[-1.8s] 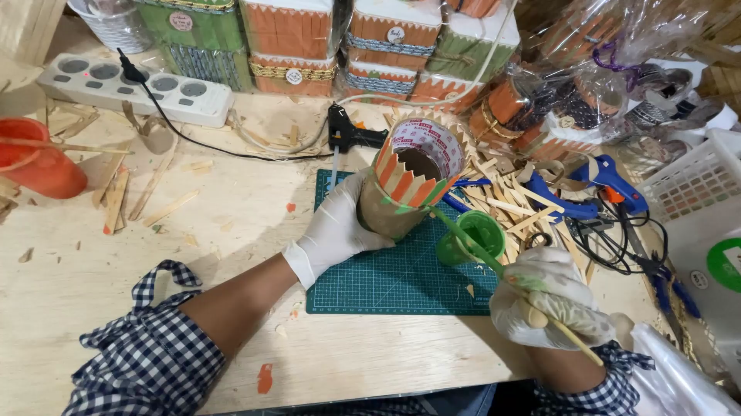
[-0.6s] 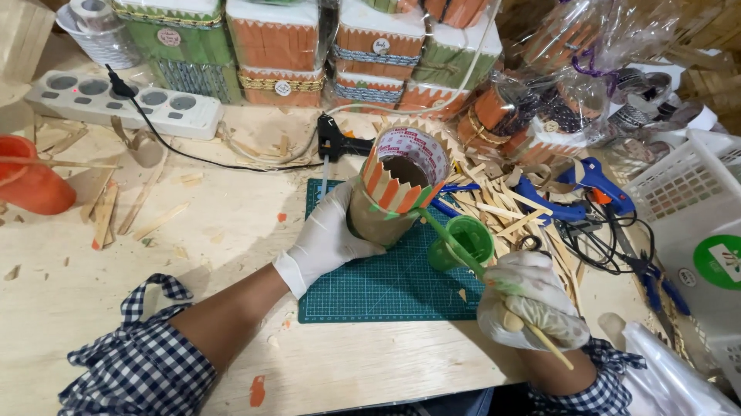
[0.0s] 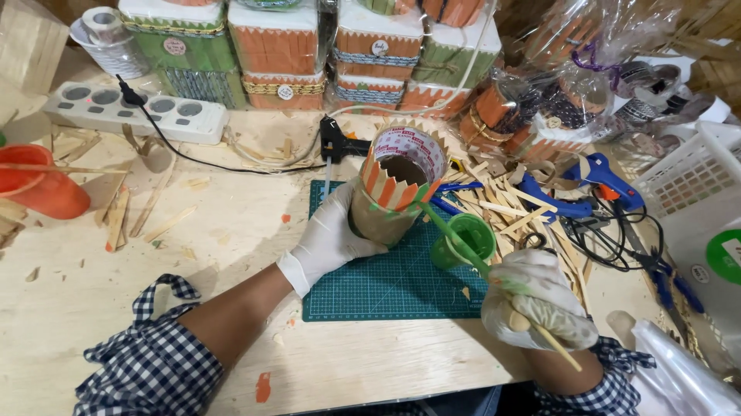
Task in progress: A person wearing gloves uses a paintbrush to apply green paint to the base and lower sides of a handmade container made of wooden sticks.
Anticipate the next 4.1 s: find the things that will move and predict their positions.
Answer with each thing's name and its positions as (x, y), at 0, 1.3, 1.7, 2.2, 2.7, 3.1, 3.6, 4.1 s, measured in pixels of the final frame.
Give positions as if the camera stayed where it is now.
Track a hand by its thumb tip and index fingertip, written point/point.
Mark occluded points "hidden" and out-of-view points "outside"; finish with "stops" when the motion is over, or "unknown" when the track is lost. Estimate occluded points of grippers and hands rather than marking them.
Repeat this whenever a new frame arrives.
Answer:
green-stained wooden paintbrush: (498, 282) (498, 266) (503, 267) (515, 268) (514, 261) (535, 260) (581, 215) (559, 217)
left hand: (394, 253)/(385, 193) (393, 252)/(385, 198) (388, 251)/(377, 179) (389, 249)/(380, 182) (391, 261)/(385, 203) (390, 262)/(385, 201) (392, 260)/(374, 189) (395, 256)/(377, 180)
right hand: (520, 339)/(521, 302) (512, 297)/(506, 268) (523, 303)/(516, 268) (546, 319)/(546, 291) (518, 286)/(523, 261) (562, 306)/(560, 279) (619, 195)/(619, 205) (584, 196)/(576, 207)

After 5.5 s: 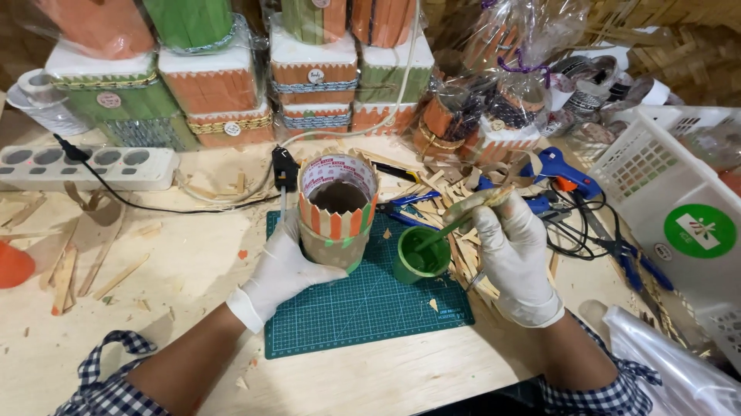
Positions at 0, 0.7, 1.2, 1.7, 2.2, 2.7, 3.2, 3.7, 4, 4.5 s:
green-stained wooden paintbrush: (463, 217) (435, 230) (477, 208) (439, 237) (438, 259) (447, 245) (497, 206) (480, 213) (486, 211) (502, 212)
left hand: (344, 274)/(323, 213) (349, 275)/(337, 217) (350, 275)/(334, 222) (347, 273)/(332, 219) (349, 272)/(338, 219) (347, 275)/(333, 222) (347, 273)/(335, 222) (345, 274)/(333, 221) (345, 272)/(333, 221) (344, 269)/(330, 206)
right hand: (471, 203)/(457, 209) (430, 218)/(422, 224) (500, 182)/(490, 187) (450, 226)/(442, 229) (438, 286)/(446, 276) (465, 247)/(449, 251) (503, 182)/(509, 187) (474, 189)/(488, 197) (479, 193)/(495, 195) (511, 189)/(521, 195)

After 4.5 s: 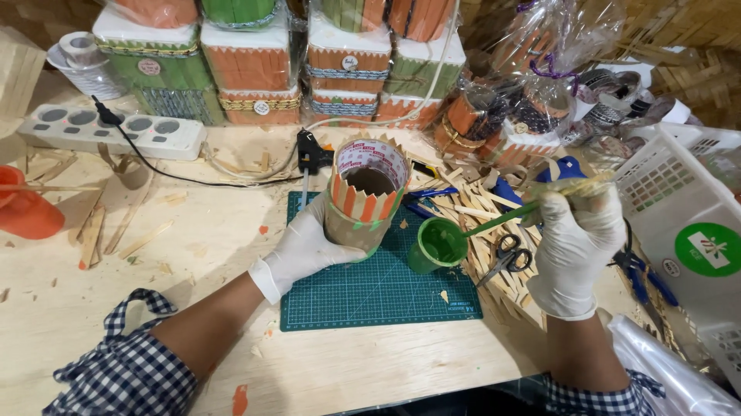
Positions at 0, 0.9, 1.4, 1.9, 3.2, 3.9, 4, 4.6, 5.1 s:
green-stained wooden paintbrush: (533, 207) (584, 265) (522, 263) (465, 272) (457, 246) (456, 244) (454, 243) (484, 261) (454, 248)
left hand: (369, 251)/(358, 189) (366, 257)/(353, 199) (365, 260)/(355, 198) (367, 262)/(361, 201) (364, 247)/(360, 190) (367, 252)/(356, 192) (359, 235)/(361, 189) (366, 244)/(362, 190) (368, 245)/(362, 192)
right hand: (543, 185)/(553, 191) (691, 288)/(692, 265) (598, 287)/(599, 274) (499, 304)/(486, 287) (485, 262)/(493, 255) (477, 264)/(478, 255) (476, 257)/(489, 250) (513, 290)/(515, 269) (476, 273)/(485, 258)

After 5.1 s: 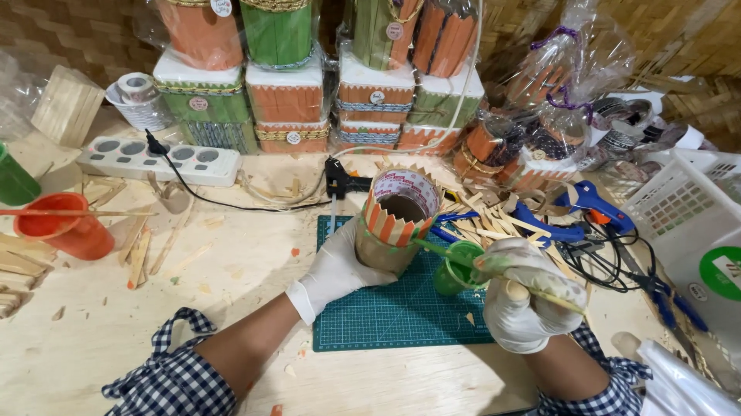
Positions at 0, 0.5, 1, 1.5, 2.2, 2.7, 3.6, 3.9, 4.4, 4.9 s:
green-stained wooden paintbrush: (489, 270) (495, 271) (495, 275) (520, 281) (512, 278) (496, 278) (518, 283) (511, 280) (517, 282) (500, 294)
left hand: (395, 268)/(386, 217) (397, 283)/(395, 228) (395, 282)/(392, 226) (396, 273)/(386, 218) (401, 280)/(396, 222) (398, 282)/(394, 226) (383, 236)/(393, 210) (398, 274)/(387, 219) (399, 282)/(395, 226) (398, 276)/(385, 219)
right hand: (512, 294)/(518, 280) (527, 300)/(535, 278) (522, 305)/(535, 284) (560, 321)/(562, 299) (551, 333)/(552, 290) (532, 315)/(555, 298) (553, 324)/(622, 329) (535, 314)/(573, 307) (556, 334)/(593, 298) (537, 326)/(528, 306)

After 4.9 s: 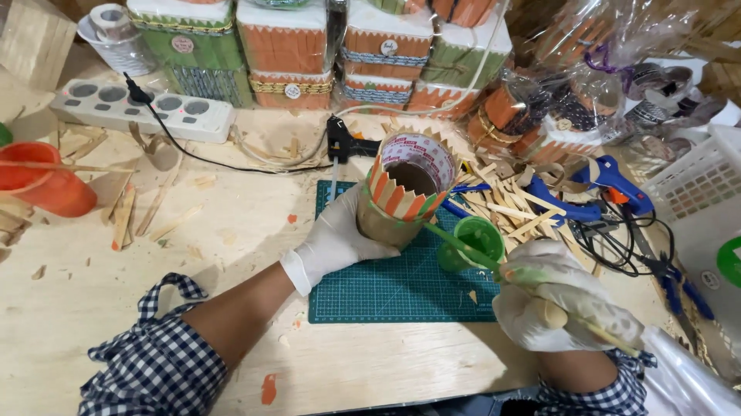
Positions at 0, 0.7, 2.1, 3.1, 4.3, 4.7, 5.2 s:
green-stained wooden paintbrush: (515, 280) (500, 267) (502, 271) (494, 264) (494, 262) (502, 270) (501, 274)
left hand: (400, 250)/(387, 186) (372, 190)/(392, 182) (396, 256)/(394, 195) (394, 258)/(390, 197) (396, 256)/(390, 198) (396, 255)/(391, 194) (379, 209)/(387, 182)
right hand: (556, 317)/(546, 294) (538, 298)/(569, 277) (532, 305)/(529, 280) (521, 294)/(509, 270) (522, 301)/(506, 275) (528, 306)/(513, 282) (533, 305)/(530, 289)

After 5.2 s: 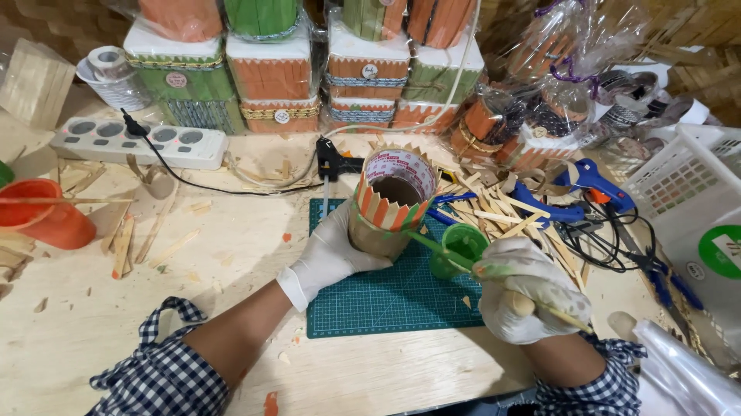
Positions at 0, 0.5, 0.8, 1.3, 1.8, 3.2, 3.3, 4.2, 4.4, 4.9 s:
cylindrical container with orange-striped wooden stick rim: (391, 205) (391, 203) (392, 203) (390, 204) (390, 204) (385, 208) (386, 206) (379, 209) stops
green-stained wooden paintbrush: (487, 275) (495, 271) (488, 263) (490, 276) (483, 269) (622, 234) (625, 228) (508, 232) (501, 229) (491, 223)
left hand: (373, 221)/(380, 196) (365, 202)/(386, 196) (387, 269)/(381, 210) (387, 267)/(381, 211) (390, 258)/(377, 201) (386, 268)/(370, 189) (388, 264)/(365, 191) (382, 264)/(371, 209) (377, 264)/(368, 204) (380, 263)/(371, 199)
right hand: (518, 303)/(515, 288) (532, 310)/(515, 286) (511, 289)/(488, 271) (515, 308)/(491, 285) (511, 306)/(481, 282) (693, 254)/(709, 247) (691, 230)/(705, 233) (520, 221)/(511, 222) (504, 219)/(504, 221) (487, 218)/(486, 219)

